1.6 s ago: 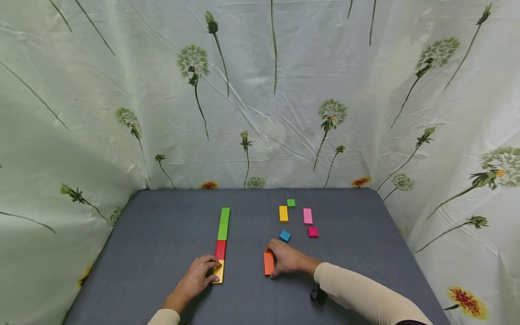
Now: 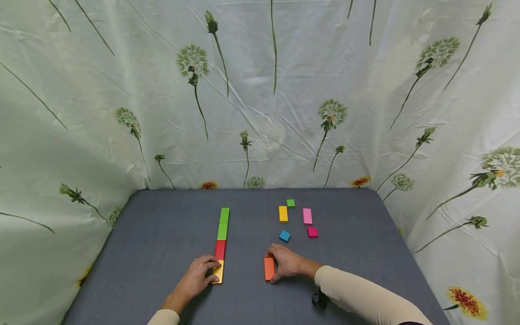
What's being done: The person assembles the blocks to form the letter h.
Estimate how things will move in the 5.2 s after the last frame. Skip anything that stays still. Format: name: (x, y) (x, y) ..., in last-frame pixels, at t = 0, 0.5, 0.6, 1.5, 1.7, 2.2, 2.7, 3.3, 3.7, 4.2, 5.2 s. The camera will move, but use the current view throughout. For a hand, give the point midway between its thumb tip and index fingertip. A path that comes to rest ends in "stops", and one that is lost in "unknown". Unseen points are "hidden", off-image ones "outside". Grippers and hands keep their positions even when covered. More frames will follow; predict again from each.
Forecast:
yellow rectangular block: (284, 214) (284, 214) (284, 214) (283, 213) (283, 213) (282, 214) (277, 223) (269, 239) (267, 245) (267, 247) (267, 250)
right hand: (265, 272) (268, 253) (271, 243) (279, 215) (279, 215) (278, 216) (273, 226) (265, 242) (262, 249) (263, 250) (261, 257)

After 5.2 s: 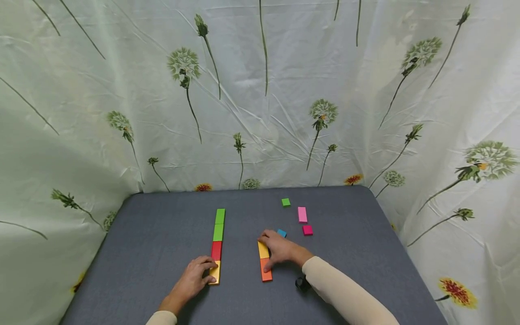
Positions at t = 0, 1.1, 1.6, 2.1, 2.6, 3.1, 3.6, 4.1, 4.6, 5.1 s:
light pink rectangular block: (302, 214) (302, 214) (302, 214) (302, 214) (301, 213) (300, 213) (292, 214) (274, 217) (257, 223) (246, 227)
right hand: (257, 257) (265, 241) (294, 215) (297, 214) (298, 214) (296, 214) (288, 214) (270, 218) (253, 225) (242, 229)

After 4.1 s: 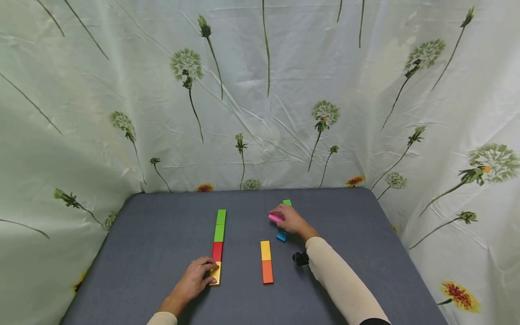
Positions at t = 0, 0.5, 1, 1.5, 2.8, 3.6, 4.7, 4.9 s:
light pink rectangular block: (275, 218) (258, 224) (247, 228) (240, 231) (232, 237) stops
right hand: (271, 219) (254, 226) (243, 230) (236, 233) (229, 240) (228, 240) (267, 215) (274, 214)

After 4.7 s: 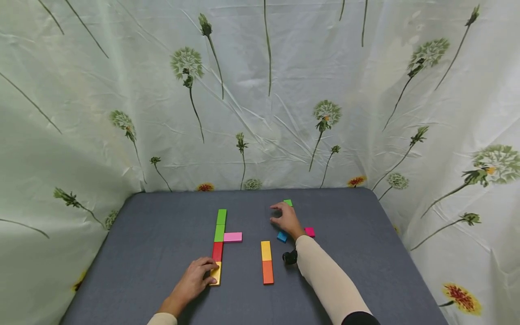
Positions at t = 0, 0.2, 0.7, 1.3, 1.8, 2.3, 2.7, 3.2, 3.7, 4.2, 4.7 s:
blue square block: (282, 237) (282, 237) (282, 237) (282, 236) (283, 235) (279, 235) (271, 232) (257, 231) (250, 236) stops
right hand: (268, 215) (275, 214) (276, 229) (279, 238) (280, 238) (276, 237) (267, 234) (253, 234) (246, 239) stops

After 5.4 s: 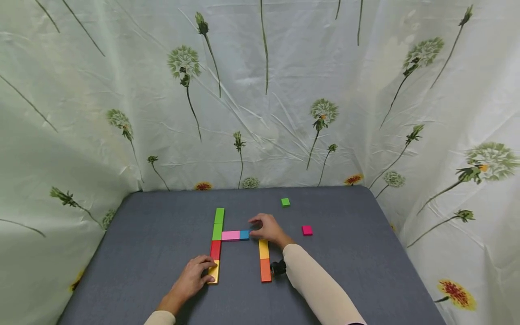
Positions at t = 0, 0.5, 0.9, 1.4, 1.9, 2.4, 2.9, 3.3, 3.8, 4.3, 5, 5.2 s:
magenta square block: (306, 230) (306, 230) (306, 230) (307, 229) (306, 229) (306, 229) (296, 228) (281, 229) (263, 229) (255, 232) stops
right hand: (247, 230) (281, 221) (299, 228) (302, 232) (303, 232) (304, 231) (293, 231) (278, 231) (259, 231) (251, 234) stops

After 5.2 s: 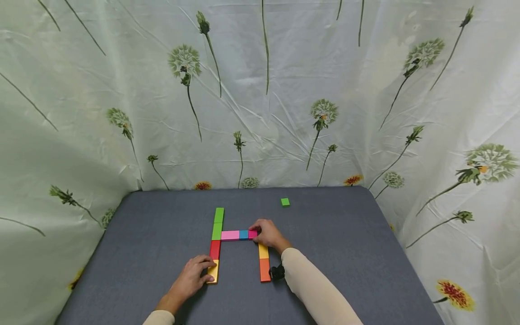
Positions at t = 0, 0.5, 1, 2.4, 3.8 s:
green square block: (285, 201) (285, 201) (285, 201) (285, 203) (270, 224)
right hand: (249, 237) (248, 237) (260, 223) (281, 205) (268, 227)

